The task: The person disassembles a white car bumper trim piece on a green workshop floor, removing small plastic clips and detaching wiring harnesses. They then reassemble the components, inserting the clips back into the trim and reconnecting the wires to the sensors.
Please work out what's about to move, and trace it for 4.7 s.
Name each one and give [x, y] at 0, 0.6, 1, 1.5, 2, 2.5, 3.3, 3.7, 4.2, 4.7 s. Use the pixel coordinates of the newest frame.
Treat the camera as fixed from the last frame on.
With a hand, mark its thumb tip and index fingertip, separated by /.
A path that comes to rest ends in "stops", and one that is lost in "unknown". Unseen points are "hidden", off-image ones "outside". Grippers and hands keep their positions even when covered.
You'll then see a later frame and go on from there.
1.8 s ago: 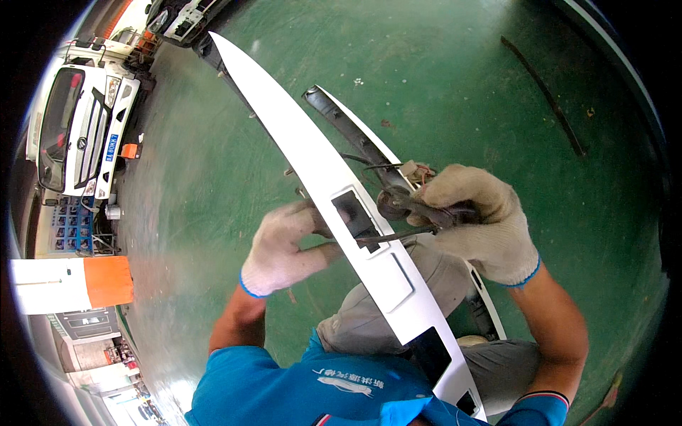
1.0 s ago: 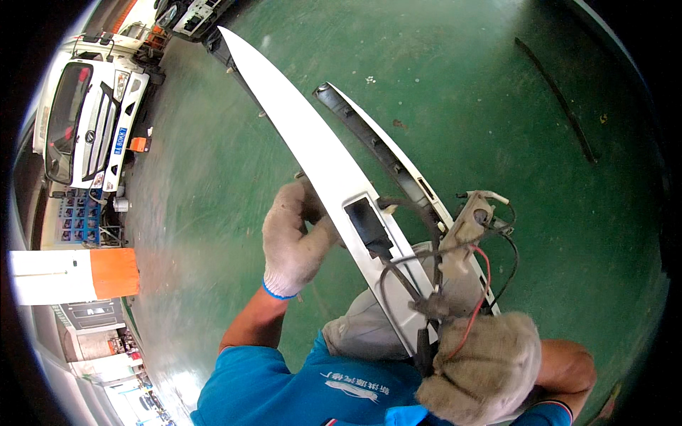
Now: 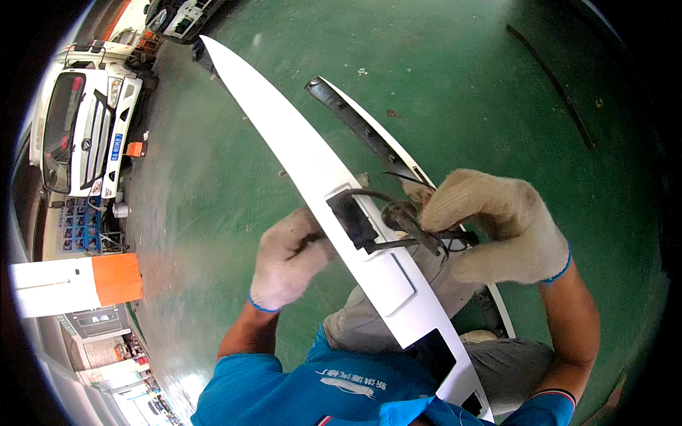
long white car trim panel: [332, 184] [310, 202] [312, 201] [315, 198] [311, 198] [314, 198] [293, 224] [311, 211] [287, 213] [287, 213]
lamp and camera module with wiring harness: [416, 211] [368, 230] [342, 243] [345, 237] [349, 231] [402, 202] [340, 212] [365, 176] [364, 170] [361, 172]
left hand: [332, 244]/[335, 229] [314, 262]/[318, 249] [307, 256]/[306, 224] [327, 238]/[318, 221] [344, 255]/[336, 215] [311, 263]/[322, 234] [312, 258]/[317, 231] [318, 239]/[323, 214] [332, 245]/[326, 191] [321, 224]/[324, 207]
right hand: [452, 260]/[436, 225] [409, 255]/[383, 170] [363, 237]/[354, 221] [354, 245]/[335, 216] [372, 225]/[358, 211] [389, 354]/[376, 278] [407, 211]/[401, 185] [354, 188]/[339, 173] [346, 187]/[356, 154] [348, 184]/[365, 152]

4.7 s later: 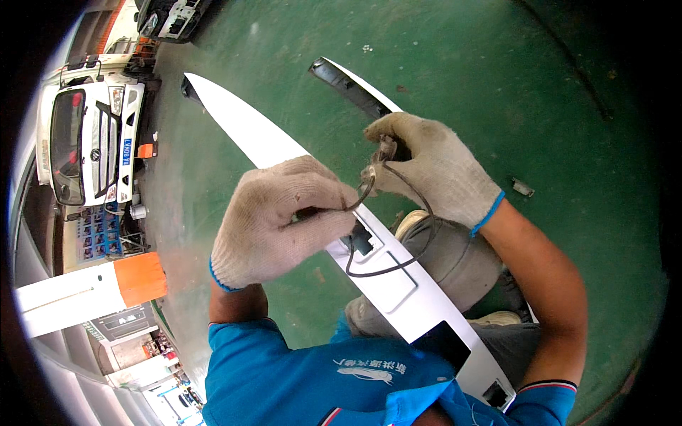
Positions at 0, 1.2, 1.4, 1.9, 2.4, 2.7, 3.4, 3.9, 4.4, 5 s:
long white car trim panel: [332, 209] [332, 209] [332, 209] [332, 209] [332, 209] [332, 209] [305, 196] [344, 153] [369, 139] [372, 139]
lamp and camera module with wiring harness: [379, 162] [374, 162] [371, 164] [366, 186] [365, 181] [367, 195] [361, 201] [404, 182] [423, 193] [408, 192]
left hand: [342, 221]/[344, 203] [336, 288]/[337, 277] [296, 304]/[302, 299] [283, 284]/[297, 274] [299, 347]/[310, 344] [320, 303]/[340, 302] [258, 175]/[304, 139] [292, 108]/[331, 75] [316, 82]/[353, 62] [316, 82]/[347, 78]
right hand: [367, 175]/[381, 139] [363, 180]/[376, 141] [360, 180]/[368, 151] [364, 190]/[359, 172] [365, 186]/[360, 164] [368, 205]/[353, 184] [393, 199]/[366, 178] [427, 201]/[418, 168] [460, 226]/[434, 192] [419, 237]/[416, 187]

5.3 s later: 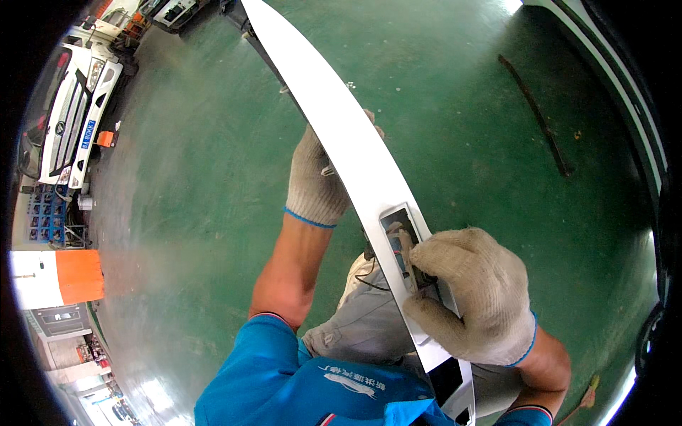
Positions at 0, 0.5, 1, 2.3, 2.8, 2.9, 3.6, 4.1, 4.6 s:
long white car trim panel: [387, 200] [392, 197] [400, 195] [396, 189] [404, 192] [407, 190] [413, 198] [421, 203] [409, 201]
lamp and camera module with wiring harness: [409, 261] [418, 239] [428, 249] [459, 228] [461, 221] [453, 224] [438, 234] [441, 249] [430, 254]
left hand: [320, 109]/[354, 108] [330, 108]/[361, 106] [333, 101]/[365, 102] [340, 84]/[392, 72] [347, 83]/[397, 75] [346, 85]/[397, 74] [346, 90]/[398, 82] [346, 100]/[393, 86] [340, 96]/[379, 82]
right hand: [415, 300]/[414, 258] [432, 287]/[427, 253] [445, 285]/[434, 238] [483, 265]/[461, 236] [453, 251]/[456, 192] [443, 247]/[453, 190] [447, 253]/[435, 212] [457, 253]/[446, 228] [444, 257]/[435, 227]

